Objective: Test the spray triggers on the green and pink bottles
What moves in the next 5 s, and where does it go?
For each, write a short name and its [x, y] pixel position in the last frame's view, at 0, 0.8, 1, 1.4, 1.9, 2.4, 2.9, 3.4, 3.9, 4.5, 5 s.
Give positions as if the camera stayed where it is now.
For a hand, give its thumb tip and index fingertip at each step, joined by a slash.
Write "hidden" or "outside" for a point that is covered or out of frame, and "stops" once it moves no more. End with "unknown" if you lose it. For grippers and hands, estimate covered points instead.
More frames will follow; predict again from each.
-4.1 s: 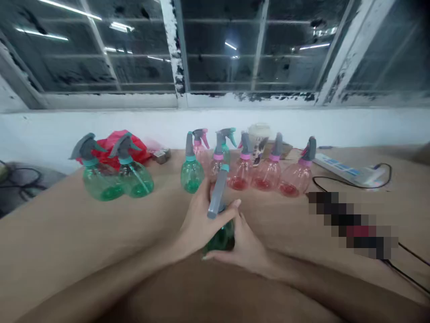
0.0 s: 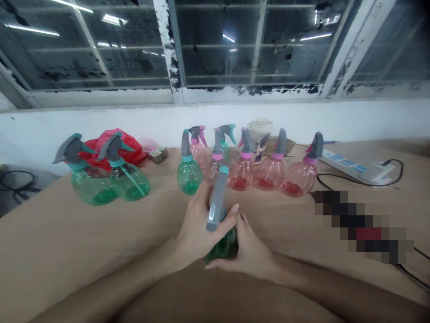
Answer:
green spray bottle: [222, 232] [220, 234] [221, 232] [212, 227] [153, 198] [154, 176] [155, 173] stops
green spray bottle: [189, 171] [189, 171] [189, 171] [189, 171] [189, 171] [189, 171] [189, 171] [189, 173] [219, 225] [224, 222] [224, 224]
right hand: [208, 271]/[216, 213] [207, 272]/[215, 210] [208, 270]/[213, 217] [207, 274]/[212, 209] [207, 266]/[214, 214] [209, 260]/[214, 215] [208, 260]/[213, 216] [208, 258]/[214, 216] [206, 267]/[215, 215] [210, 257]/[223, 198] [212, 254]/[223, 203]

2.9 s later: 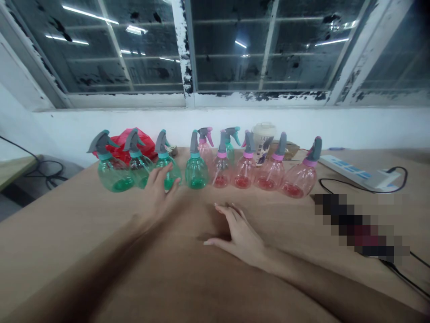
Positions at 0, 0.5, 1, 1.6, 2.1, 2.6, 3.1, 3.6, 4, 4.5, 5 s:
green spray bottle: [196, 167] [196, 168] [218, 213] [223, 210] stops
left hand: [180, 178]/[173, 164] [201, 164]/[189, 158] [225, 217]/[211, 203] [241, 189]/[232, 179] [239, 187]/[234, 184] [240, 187]/[234, 180] [240, 187]/[236, 190] [239, 186]/[236, 184] [239, 185]/[235, 186] [241, 185]/[234, 180] [240, 185]/[233, 186]
right hand: [207, 244]/[214, 207] [208, 241]/[215, 207] [206, 247]/[216, 206] [209, 239]/[224, 191] [211, 238]/[223, 196] stops

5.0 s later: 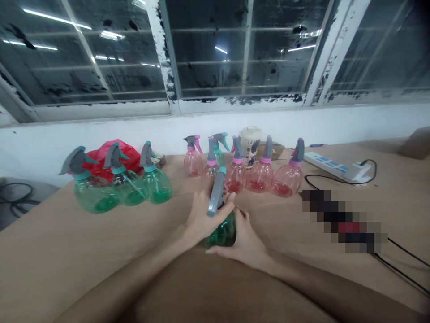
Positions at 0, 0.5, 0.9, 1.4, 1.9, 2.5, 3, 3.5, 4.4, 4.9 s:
green spray bottle: [220, 223] [222, 221] [215, 217] [183, 187] [184, 175] stops
pink spray bottle: [211, 170] [211, 170] [211, 170] [211, 170] [211, 170] [211, 170] [213, 171] [214, 177] [217, 180] [216, 182]
left hand: [233, 194]/[226, 196] [234, 208]/[218, 180] [224, 221]/[213, 208] [192, 183]/[177, 173] [191, 170]/[178, 160] [214, 184]/[203, 165] [219, 169]/[211, 159] [221, 170]/[211, 162] [225, 173]/[213, 167] [224, 172]/[213, 166]
right hand: [210, 252]/[220, 204] [211, 247]/[220, 209] [209, 251]/[218, 211] [211, 244]/[221, 210] [211, 243]/[220, 213] [212, 239]/[220, 215] [217, 234]/[222, 219] [217, 229]/[223, 220] [220, 223]/[224, 220] [221, 222]/[224, 221]

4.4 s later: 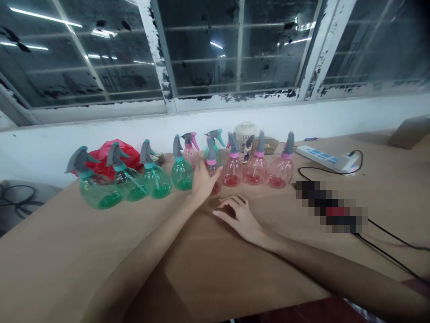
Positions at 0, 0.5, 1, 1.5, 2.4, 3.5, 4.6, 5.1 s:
pink spray bottle: [212, 174] [212, 175] [210, 177] [209, 179] [207, 183] [208, 184] [212, 189] [219, 204]
left hand: [221, 168]/[210, 162] [220, 167]/[209, 162] [214, 165]/[204, 158] [214, 164]/[207, 160] [209, 164]/[211, 158] [215, 164]/[216, 162] [228, 170]/[225, 165] [233, 182]/[227, 187]
right hand: [217, 213]/[221, 211] [218, 212]/[221, 212] [216, 211]/[219, 213] [217, 211]/[220, 213] [217, 213]/[220, 214] [217, 213]/[221, 213] [218, 214]/[231, 196] [213, 233]/[224, 201]

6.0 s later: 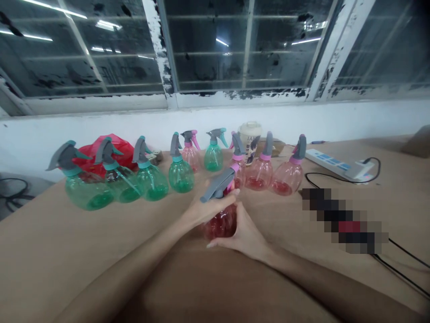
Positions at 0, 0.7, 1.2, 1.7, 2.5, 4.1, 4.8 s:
pink spray bottle: [220, 214] [221, 214] [221, 214] [216, 199] [213, 179] [210, 171] [207, 167]
pink spray bottle: [239, 166] [239, 166] [239, 166] [239, 166] [239, 166] hidden [223, 203]
left hand: [238, 192]/[230, 196] [239, 192]/[236, 194] [238, 188]/[233, 192] [227, 182]/[221, 167] [220, 184]/[209, 171] [206, 170]/[202, 162] [241, 203]/[227, 164]
right hand: [210, 244]/[223, 207] [210, 244]/[223, 197] [212, 242]/[223, 205] [219, 220]/[226, 200] [215, 227]/[224, 193] unknown

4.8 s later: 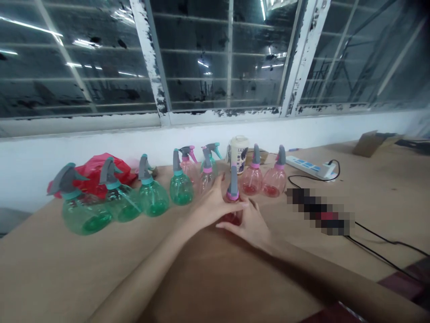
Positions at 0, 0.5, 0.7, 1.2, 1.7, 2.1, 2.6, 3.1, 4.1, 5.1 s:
pink spray bottle: [232, 205] [215, 210] [204, 190] [216, 185] [217, 193] [224, 214] [229, 223] stops
left hand: [244, 205]/[227, 173] [220, 189]/[220, 186] [206, 182]/[208, 184] [224, 183]/[226, 181] [228, 191]/[224, 195] [238, 197]/[238, 190] [237, 201]/[233, 192] [235, 200]/[231, 201] stops
right hand: [220, 225]/[230, 198] [220, 261]/[217, 210] [221, 257]/[213, 212] [232, 258]/[223, 214] [231, 258]/[225, 211] [230, 261]/[222, 213] [223, 266]/[219, 214] [222, 267]/[221, 216] [223, 268]/[221, 215] [226, 267]/[221, 216]

